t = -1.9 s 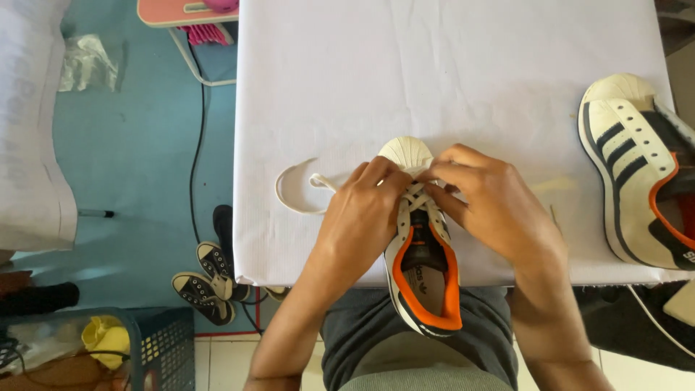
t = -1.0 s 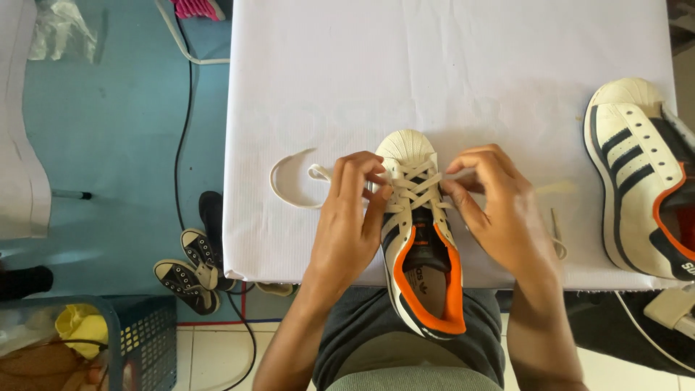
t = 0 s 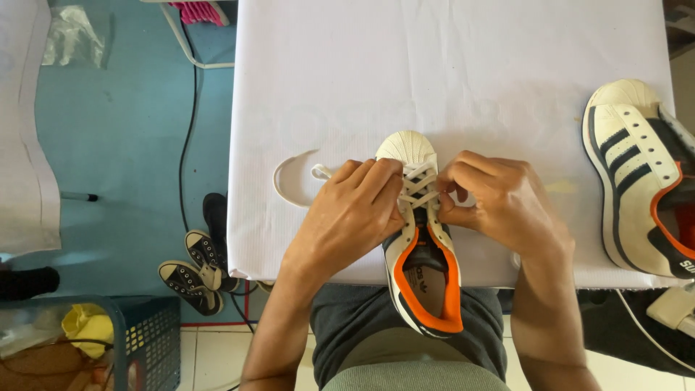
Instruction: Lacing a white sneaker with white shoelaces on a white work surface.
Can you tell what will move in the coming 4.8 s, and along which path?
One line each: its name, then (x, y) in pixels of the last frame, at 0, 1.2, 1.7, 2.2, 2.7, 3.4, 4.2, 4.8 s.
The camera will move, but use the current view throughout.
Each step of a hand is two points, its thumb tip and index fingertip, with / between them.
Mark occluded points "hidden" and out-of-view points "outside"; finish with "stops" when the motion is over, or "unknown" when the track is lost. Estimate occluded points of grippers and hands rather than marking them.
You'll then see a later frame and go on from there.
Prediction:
white shoelace: (418, 189) (415, 192) (411, 189) (412, 189) (411, 188) (411, 189) (410, 190) (402, 187)
left hand: (390, 191)/(393, 188) (393, 202)/(397, 197) (391, 213)/(381, 209) (390, 214)/(389, 218) (375, 215)/(369, 206) (381, 203)/(378, 221) (380, 208)/(378, 230) (402, 215)/(397, 229)
right hand: (434, 191)/(450, 195) (438, 190)/(432, 187) (450, 203)/(450, 211) (446, 208)/(451, 223) (455, 220)/(458, 216) (451, 198)/(460, 234) (453, 200)/(454, 212) (396, 238)/(398, 209)

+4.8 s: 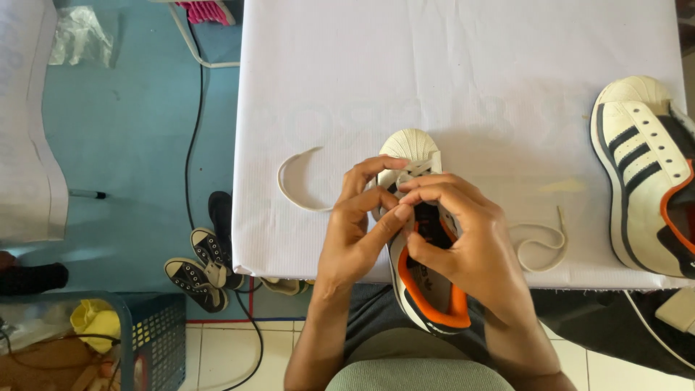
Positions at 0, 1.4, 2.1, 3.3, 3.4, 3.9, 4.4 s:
white shoelace: (408, 182) (410, 202) (407, 198) (378, 205) (386, 212) (419, 187) (422, 187)
left hand: (408, 210)/(403, 224) (382, 216)/(380, 233) (374, 218)/(371, 234) (136, 269)/(127, 281) (241, 245)/(226, 242) (437, 223)/(441, 213) (432, 221)/(442, 210)
right hand: (402, 234)/(404, 205) (457, 189)/(429, 189) (440, 191)/(440, 181) (445, 218)/(453, 187) (437, 228)/(454, 194) (461, 223)/(455, 205) (468, 220)/(458, 205)

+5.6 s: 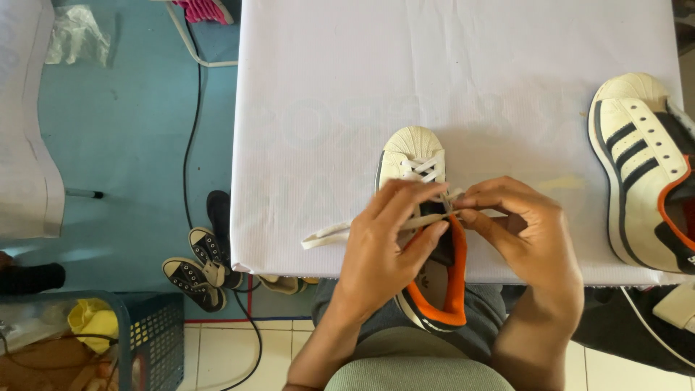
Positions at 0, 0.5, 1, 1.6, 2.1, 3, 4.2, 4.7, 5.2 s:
white shoelace: (424, 206) (424, 202) (420, 201) (419, 199) (428, 198) (433, 199) (436, 194) (436, 195) (448, 193)
left hand: (443, 224)/(445, 185) (418, 242)/(367, 185) (407, 247)/(346, 211) (408, 246)/(361, 211) (406, 248)/(362, 210) (407, 245)/(375, 213) (410, 243)/(392, 223) (408, 243)/(391, 237) (408, 244)/(392, 238)
right hand: (462, 218)/(458, 203) (520, 204)/(515, 200) (490, 209)/(500, 198) (451, 209)/(454, 218) (537, 226)/(548, 234) (530, 225)/(541, 225) (470, 221)/(472, 228) (473, 228)/(474, 230) (483, 175)/(483, 196)

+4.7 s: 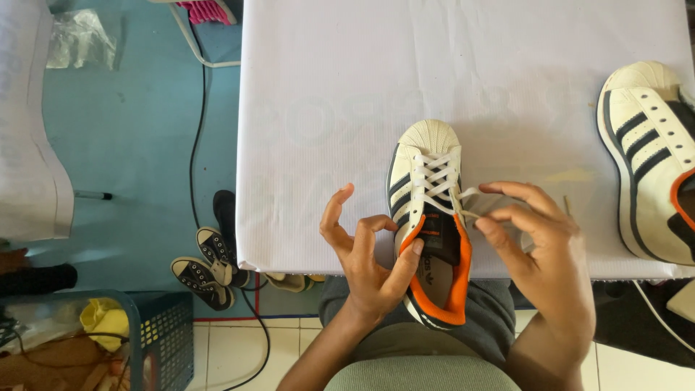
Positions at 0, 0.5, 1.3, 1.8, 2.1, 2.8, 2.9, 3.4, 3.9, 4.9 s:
white shoelace: (441, 191) (453, 189) (468, 180) (447, 180) (446, 167) (441, 173) (442, 172) (441, 174) (439, 175) (472, 173)
left hand: (413, 240)/(396, 234) (413, 241)/(396, 235) (416, 242)/(398, 235) (440, 194)/(463, 151) (425, 164)/(426, 157) (343, 170)/(339, 163) (331, 164)/(327, 159) (400, 180)/(404, 171) (393, 182)/(393, 181) (372, 163)/(380, 154)
right hand: (479, 224)/(480, 226) (488, 171)/(489, 191) (519, 147)/(529, 88) (453, 193)/(459, 129) (486, 179)/(504, 116) (527, 175)/(553, 134) (581, 167)/(622, 127) (439, 216)/(446, 157) (461, 170)/(456, 164) (617, 158)/(634, 131)

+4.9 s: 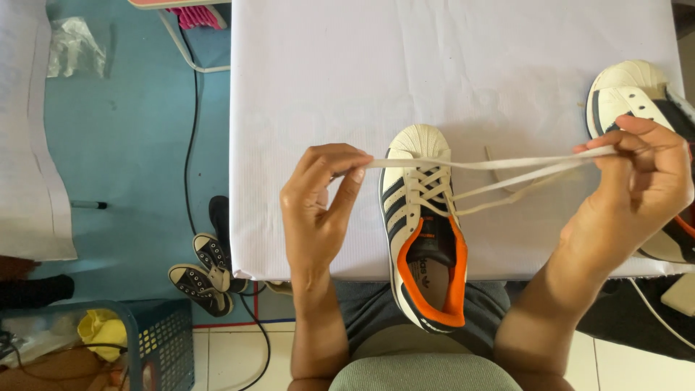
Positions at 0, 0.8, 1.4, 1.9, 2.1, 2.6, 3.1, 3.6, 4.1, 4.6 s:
white shoelace: (462, 176) (454, 183) (448, 184) (443, 185) (441, 188) (439, 191) (436, 193) stops
left hand: (362, 169)/(369, 159) (422, 185)/(444, 186) (422, 190)/(440, 189) (433, 236)/(405, 212) (415, 226)/(407, 214) (402, 223)/(402, 214) stops
right hand: (605, 157)/(620, 131) (513, 160)/(503, 135) (462, 192)/(453, 176) (450, 203)/(449, 197) (447, 208)/(451, 212) (442, 215)/(446, 224) (439, 217)/(442, 226) (436, 219)/(440, 226) (431, 219)/(436, 226) (430, 218)/(435, 229)

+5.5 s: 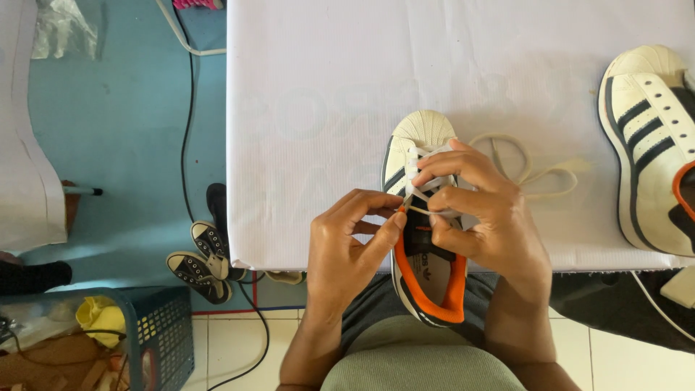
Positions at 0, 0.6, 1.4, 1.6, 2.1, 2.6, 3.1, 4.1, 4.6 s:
left hand: (401, 216)/(402, 204) (396, 204)/(394, 206) (411, 211)/(414, 189) (386, 206)/(389, 199) (392, 202)/(393, 181) (386, 208)/(384, 214) (346, 200)/(350, 213) (370, 206)/(376, 219) (414, 176)/(426, 167)
right hand: (430, 212)/(432, 221) (420, 210)/(422, 207) (441, 221)/(484, 134) (439, 225)/(490, 137) (456, 194)/(464, 166) (453, 193)/(451, 160) (454, 196)/(452, 158) (461, 200)/(463, 215) (448, 184)/(439, 166)

